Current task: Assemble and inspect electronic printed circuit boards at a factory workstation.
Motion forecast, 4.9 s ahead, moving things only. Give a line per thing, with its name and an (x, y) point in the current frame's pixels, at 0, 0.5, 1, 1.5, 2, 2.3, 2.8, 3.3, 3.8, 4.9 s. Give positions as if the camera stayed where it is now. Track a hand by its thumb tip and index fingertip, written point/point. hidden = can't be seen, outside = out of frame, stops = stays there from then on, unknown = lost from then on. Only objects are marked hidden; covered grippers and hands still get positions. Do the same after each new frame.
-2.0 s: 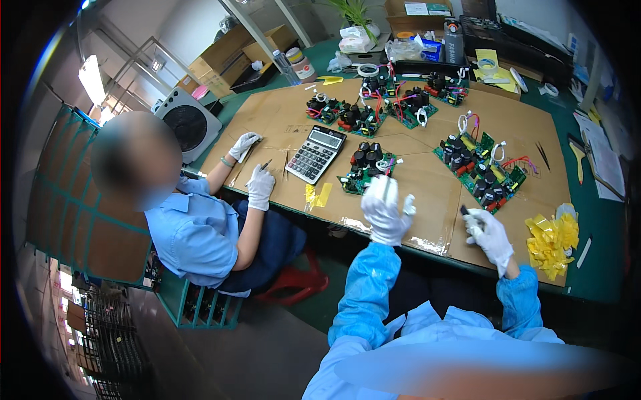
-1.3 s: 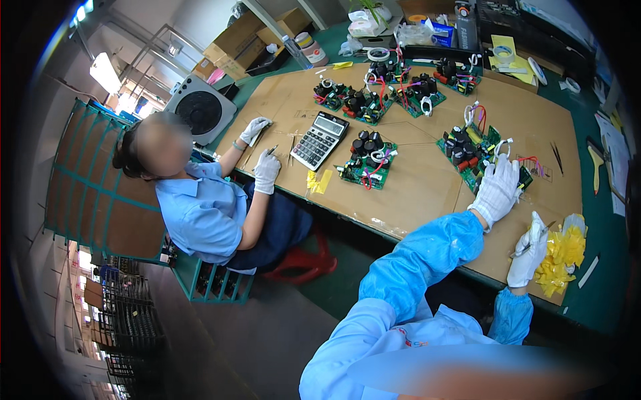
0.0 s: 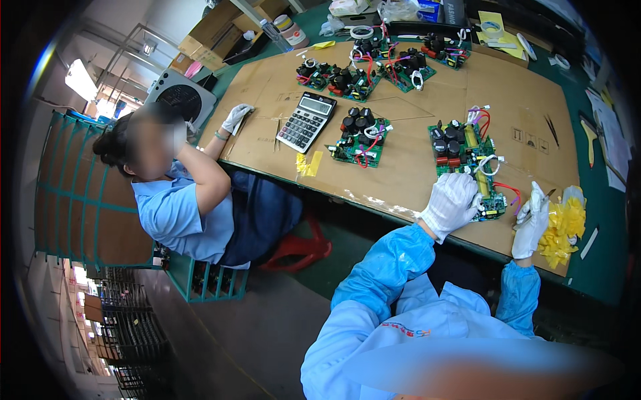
large green circuit board: (468, 172) (464, 172) (465, 170) (445, 141) (439, 170) (442, 172) (444, 170) (438, 169) (432, 169) (434, 172)
small dark hand tool: (549, 195) (546, 191) (547, 188) (551, 192) (489, 202) (435, 209) (414, 222) hidden hidden (463, 184)
left hand: (476, 197)/(473, 190) (477, 199)/(472, 182) (475, 193)/(467, 184) (435, 155)/(439, 152) (427, 196)/(423, 175) (403, 184)/(423, 176) (397, 197)/(419, 188) (400, 207)/(411, 195) (401, 209)/(410, 191) (426, 215)/(404, 202)
right hand: (539, 194)/(532, 183) (535, 192)/(531, 182) (536, 190)/(531, 179) (539, 192)/(534, 179) (522, 190)/(523, 170) (446, 220)/(444, 196) (424, 236)/(418, 209) (429, 247)/(426, 217) (463, 204)/(458, 184) (466, 195)/(461, 177)

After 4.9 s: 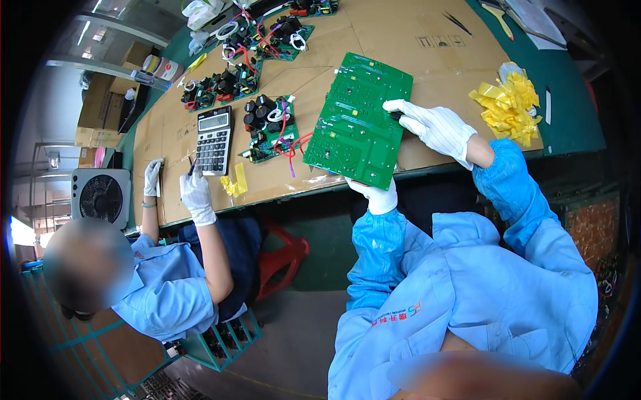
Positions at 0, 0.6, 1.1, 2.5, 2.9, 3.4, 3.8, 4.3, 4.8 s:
small dark hand tool: (396, 115) (376, 115) (359, 116) (337, 137) (362, 74) (364, 82) (362, 81) (371, 74) (378, 68)
left hand: (376, 165)/(346, 165) (375, 161)/(344, 157) (368, 162)/(345, 162) (359, 170)/(345, 156) (349, 171)/(349, 151) (376, 161)/(346, 164) (369, 168)/(345, 161) (366, 166)/(347, 158) (364, 160)/(350, 154)
right hand: (405, 124)/(391, 109) (410, 108)/(392, 97) (369, 118)/(352, 108) (349, 143)/(334, 133) (367, 76)/(355, 70) (370, 87)/(355, 80) (371, 87)/(354, 81) (376, 65)/(362, 65) (382, 71)/(371, 66)

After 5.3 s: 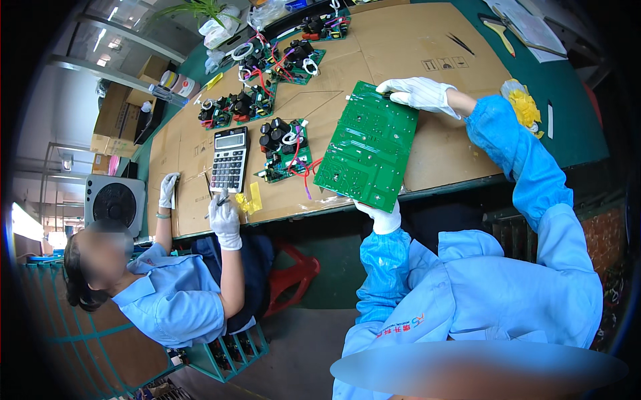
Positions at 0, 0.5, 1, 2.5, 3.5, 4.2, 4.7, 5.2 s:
large green circuit board: (368, 145) (373, 142) (378, 145) (373, 133) (409, 160) (408, 164) (410, 163) (414, 169)
small dark hand tool: (387, 94) (410, 70) hidden (483, 151) (467, 99) hidden hidden (472, 163)
left hand: (372, 188)/(362, 180) (379, 185)/(367, 175) (359, 197)/(363, 174) (358, 176)/(349, 162) (393, 215)/(383, 194) (369, 190)/(374, 182) (320, 155)/(321, 138) (403, 143)/(413, 124)
right hand: (392, 99)/(380, 92) (422, 73)/(404, 71) (528, 131)/(524, 116) (485, 158)/(487, 124) (466, 110)/(455, 100) (470, 174)/(465, 170) (483, 161)/(478, 154) (471, 168)/(470, 152)

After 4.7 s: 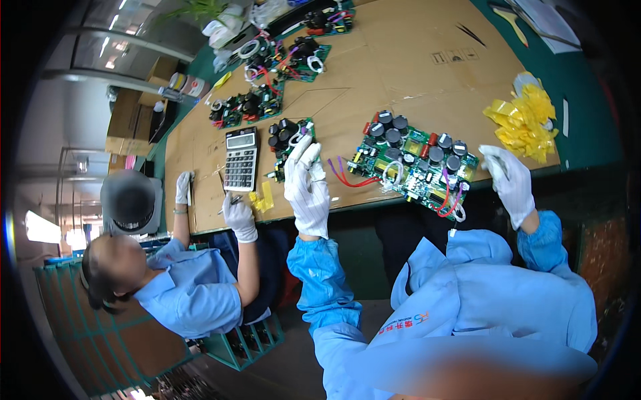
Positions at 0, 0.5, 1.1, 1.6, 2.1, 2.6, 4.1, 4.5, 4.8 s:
left hand: (320, 162)/(319, 146) (406, 142)/(417, 122) (408, 139)/(410, 130) (426, 137)/(425, 117) (478, 222)/(478, 189) (463, 224)/(462, 200) stops
right hand: (489, 162)/(484, 153) (477, 169)/(477, 151) (475, 167)/(475, 156) (487, 160)/(485, 144) (496, 179)/(492, 157) (484, 190)/(475, 174) (484, 195)/(472, 174) (481, 188)/(473, 170) (485, 194)/(473, 173)

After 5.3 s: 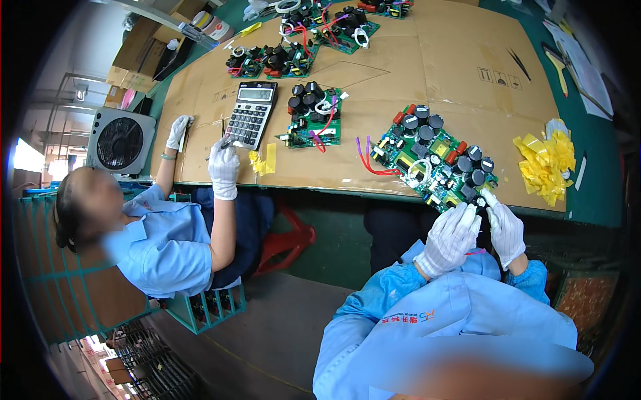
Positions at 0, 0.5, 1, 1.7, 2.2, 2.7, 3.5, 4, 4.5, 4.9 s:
right hand: (491, 211)/(486, 193) (493, 214)/(486, 194) (493, 208)/(487, 193) (492, 212)/(487, 191) (493, 211)/(489, 192) (492, 210)/(489, 193) (493, 208)/(486, 193) (489, 207)/(482, 191) (530, 189)/(527, 169) (537, 188)/(542, 164)

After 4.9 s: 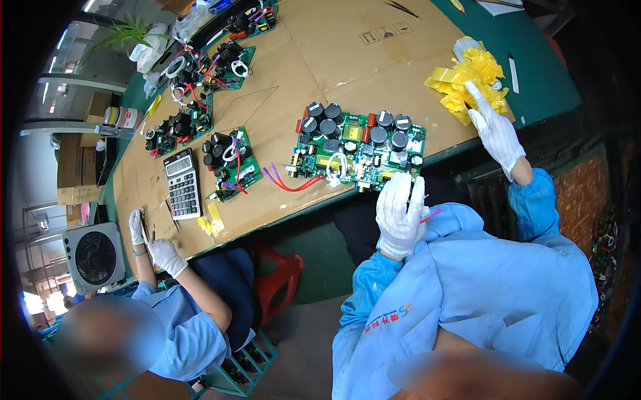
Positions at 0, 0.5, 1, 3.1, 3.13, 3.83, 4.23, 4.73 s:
large green circuit board: (358, 148) (359, 149) (358, 149) (359, 148) (356, 146) (358, 144) (350, 145) (361, 133)
small dark hand tool: hidden (409, 162) (425, 133) hidden hidden hidden hidden hidden
left hand: (418, 202)/(418, 182) (403, 201)/(396, 184) (392, 195)/(389, 169) (403, 194)/(411, 176) (405, 193)/(411, 174) (413, 199)/(414, 171) (412, 195)/(409, 168) (421, 188)/(417, 164)
right hand: (472, 115)/(465, 89) (428, 183)/(414, 151) (415, 146)/(414, 141) (432, 187)/(421, 173) (432, 185)/(421, 172) (431, 185)/(419, 173) (429, 186)/(415, 172) (434, 174)/(424, 167)

